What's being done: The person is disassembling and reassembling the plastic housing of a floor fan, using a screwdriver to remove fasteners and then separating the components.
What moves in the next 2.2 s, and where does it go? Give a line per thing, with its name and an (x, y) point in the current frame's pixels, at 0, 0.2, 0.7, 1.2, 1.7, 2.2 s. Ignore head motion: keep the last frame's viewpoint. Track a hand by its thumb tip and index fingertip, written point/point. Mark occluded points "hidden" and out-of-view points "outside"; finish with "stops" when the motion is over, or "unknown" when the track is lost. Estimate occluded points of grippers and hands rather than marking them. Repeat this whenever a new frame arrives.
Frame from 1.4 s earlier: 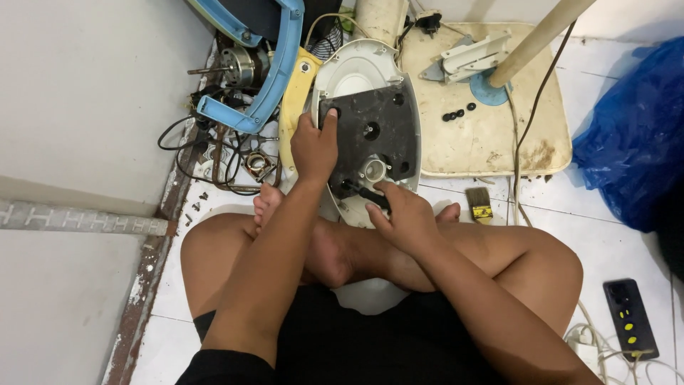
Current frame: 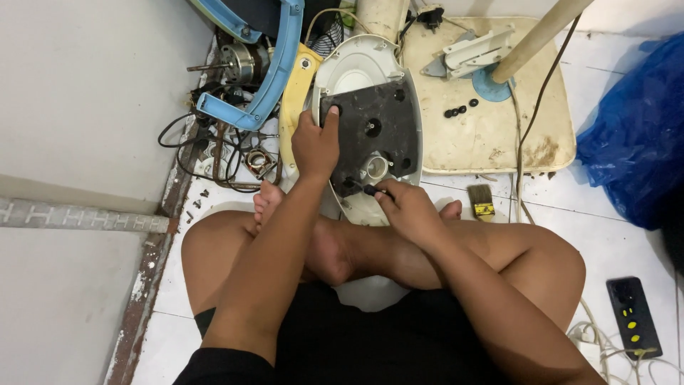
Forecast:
black-handled screwdriver: (371, 190) (372, 190) (431, 161) (430, 181) stops
right hand: (380, 196)/(376, 190) (383, 195)/(378, 191) (441, 169)/(435, 165) (438, 185)/(439, 182) (444, 182)/(438, 184) (449, 184)/(444, 182)

